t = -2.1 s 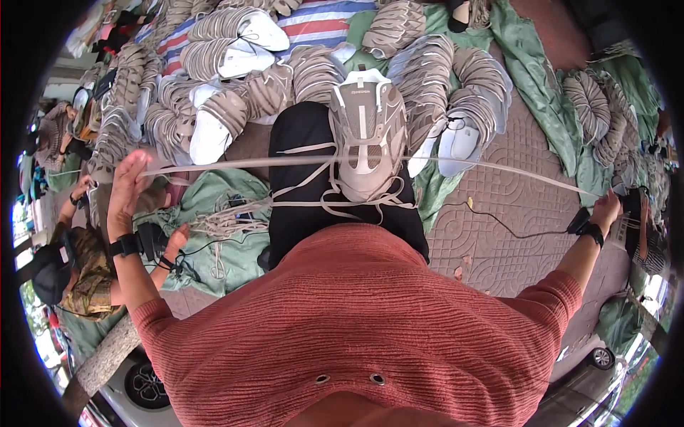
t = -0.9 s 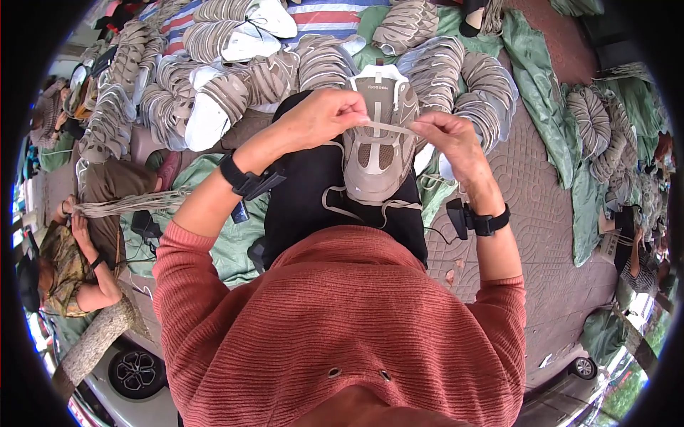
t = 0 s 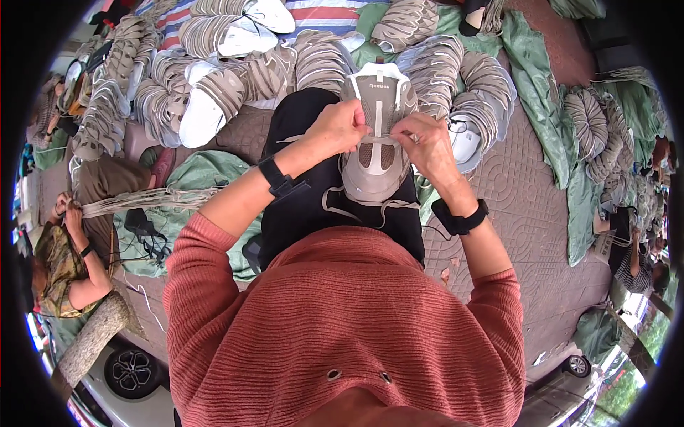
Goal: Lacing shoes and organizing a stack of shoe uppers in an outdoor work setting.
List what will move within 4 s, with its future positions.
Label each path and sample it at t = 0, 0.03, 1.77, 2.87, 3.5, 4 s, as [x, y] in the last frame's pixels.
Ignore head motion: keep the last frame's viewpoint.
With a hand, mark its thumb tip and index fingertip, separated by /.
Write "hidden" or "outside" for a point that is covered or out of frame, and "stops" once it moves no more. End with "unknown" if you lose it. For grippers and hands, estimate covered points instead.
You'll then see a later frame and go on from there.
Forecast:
beige flat shoelace: [379, 140] [380, 141] [374, 141] [390, 140] [381, 141] [363, 142]
left hand: [370, 129]/[359, 128] [370, 130]/[359, 129] [363, 136]/[363, 132] [155, 41]/[159, 45] [317, 32]/[324, 39] [305, 24]/[314, 33]
right hand: [398, 136]/[399, 134] [398, 137]/[399, 135] [386, 138]/[386, 136] [520, 150]/[518, 147] [458, 81]/[446, 81] unknown

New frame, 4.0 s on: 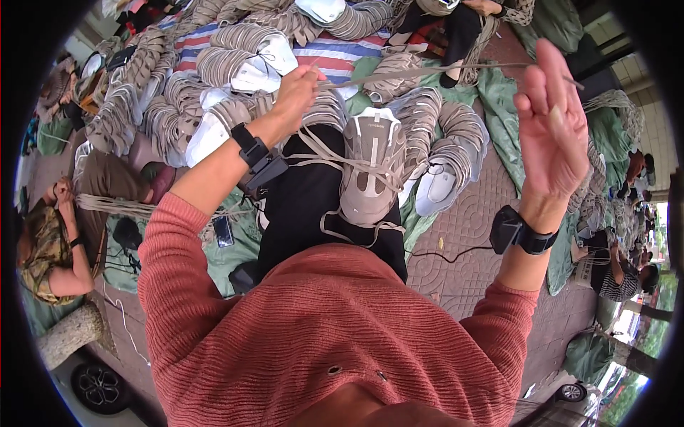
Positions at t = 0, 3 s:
beige flat shoelace: [358, 163] [375, 168]
left hand: [316, 71]/[322, 79] [261, 58]/[262, 64]

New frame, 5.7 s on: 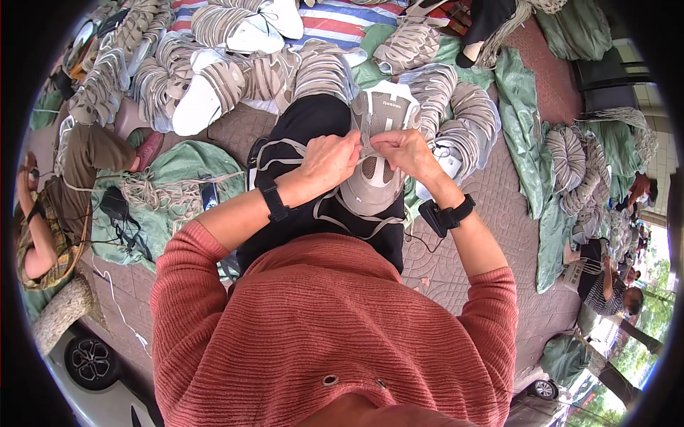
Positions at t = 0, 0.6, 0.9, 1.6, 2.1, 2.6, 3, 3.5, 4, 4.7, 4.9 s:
beige shoe upper: [379, 149] [378, 147] [377, 149] [364, 150] [370, 146] [375, 149] [367, 147] stops
left hand: [357, 147]/[353, 146] [360, 149]/[359, 155] [359, 144]/[366, 126] [345, 147]/[348, 136] [350, 141]/[350, 129] [359, 165]/[360, 132] [341, 136]/[355, 135] [346, 143]/[340, 142] [351, 147]/[363, 131] [352, 111]/[352, 110] [199, 77]/[199, 79]
right hand: [378, 146]/[371, 144] [376, 145]/[369, 144] [387, 146]/[380, 144] [359, 146]/[357, 143] [362, 142]/[359, 139] [529, 104]/[529, 103] [394, 131]/[388, 117] [438, 104]/[429, 93] [516, 86]/[513, 82] [453, 167]/[451, 164] [504, 238]/[502, 235]

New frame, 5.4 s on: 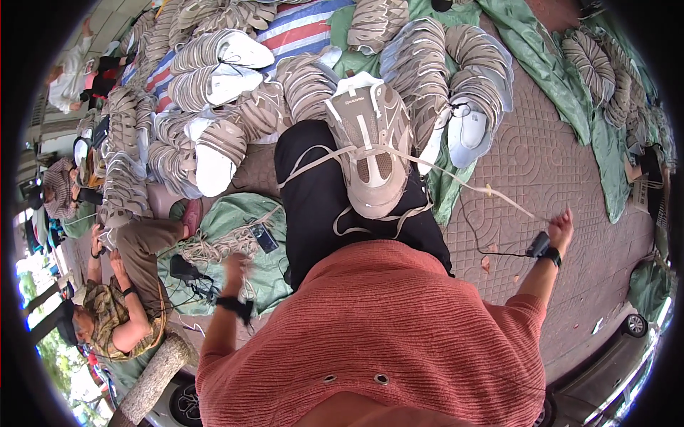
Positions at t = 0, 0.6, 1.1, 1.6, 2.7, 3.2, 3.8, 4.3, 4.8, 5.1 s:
beige shoe upper: [370, 146] [370, 146] [367, 147] [368, 146] [364, 147] [358, 134] [364, 148] stops
beige flat shoelace: [374, 149] [364, 152] [366, 151] [367, 151] hidden [357, 133] [369, 143] [355, 150] [333, 146] [354, 151]
left hand: [241, 255]/[247, 255] [285, 285]/[290, 287] [290, 282]/[294, 284] [292, 277]/[295, 280] [348, 125]/[347, 119] [354, 127]/[356, 123] [370, 136]/[372, 134] [232, 70]/[235, 57] [129, 151]/[119, 146] [329, 141]/[327, 124]
right hand: [569, 208]/[567, 213] [407, 145]/[399, 146] [401, 148]/[396, 146] [397, 150]/[396, 147] [389, 149]/[383, 146] [368, 140]/[369, 139] [380, 146]/[376, 123] [390, 150]/[384, 131] [397, 144]/[380, 129] [397, 142]/[377, 126]

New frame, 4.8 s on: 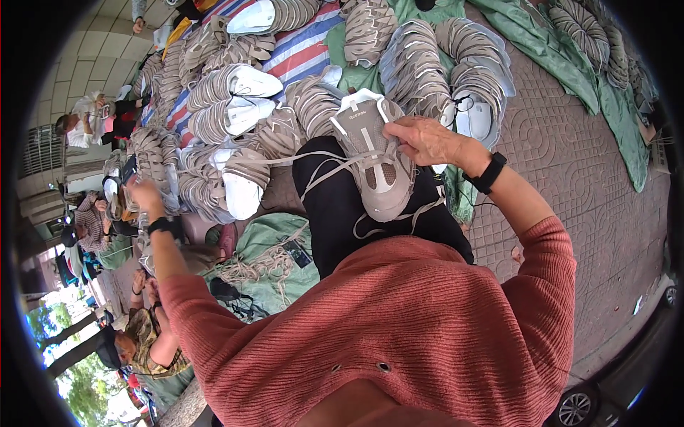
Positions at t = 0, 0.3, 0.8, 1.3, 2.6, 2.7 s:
beige shoe upper: [376, 156] [377, 155] [377, 157] [377, 152] [350, 273] [350, 273]
beige flat shoelace: [347, 159] [371, 157] [369, 158] [319, 158] hidden hidden
left hand: [146, 176]/[136, 171] [346, 151]/[342, 135] [337, 116]/[343, 112] [258, 120]/[262, 145] unknown
right hand: [410, 147]/[392, 134] [410, 145]/[389, 132] [409, 156]/[390, 141] [355, 160]/[336, 137] unknown

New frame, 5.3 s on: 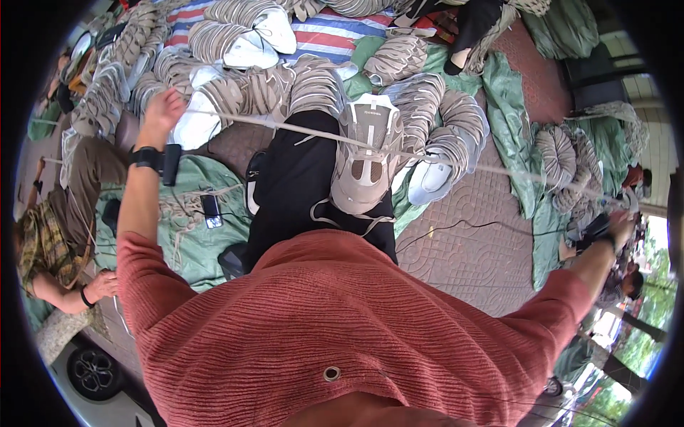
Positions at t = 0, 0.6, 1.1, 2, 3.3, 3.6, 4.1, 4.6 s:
beige shoe upper: [366, 156] [378, 157] [381, 157] [388, 160] [383, 163] [384, 163] [380, 161] [375, 161]
beige flat shoelace: [367, 147] [366, 153] [363, 154] [347, 147] [369, 157] [369, 153] [365, 150] [361, 153]
left hand: [180, 90]/[180, 94] [364, 147]/[358, 151] [351, 153]/[348, 154] [360, 169]/[356, 177] [363, 161]/[359, 160] [355, 143]/[355, 141] [356, 153]/[352, 151] [357, 149]/[357, 155]
right hand: [654, 210]/[652, 197] [366, 162]/[366, 150] [359, 167]/[359, 164] [373, 171]/[368, 173] [374, 153]/[376, 173] [378, 145]/[377, 142] [374, 151]/[369, 145] [369, 154]/[362, 145]

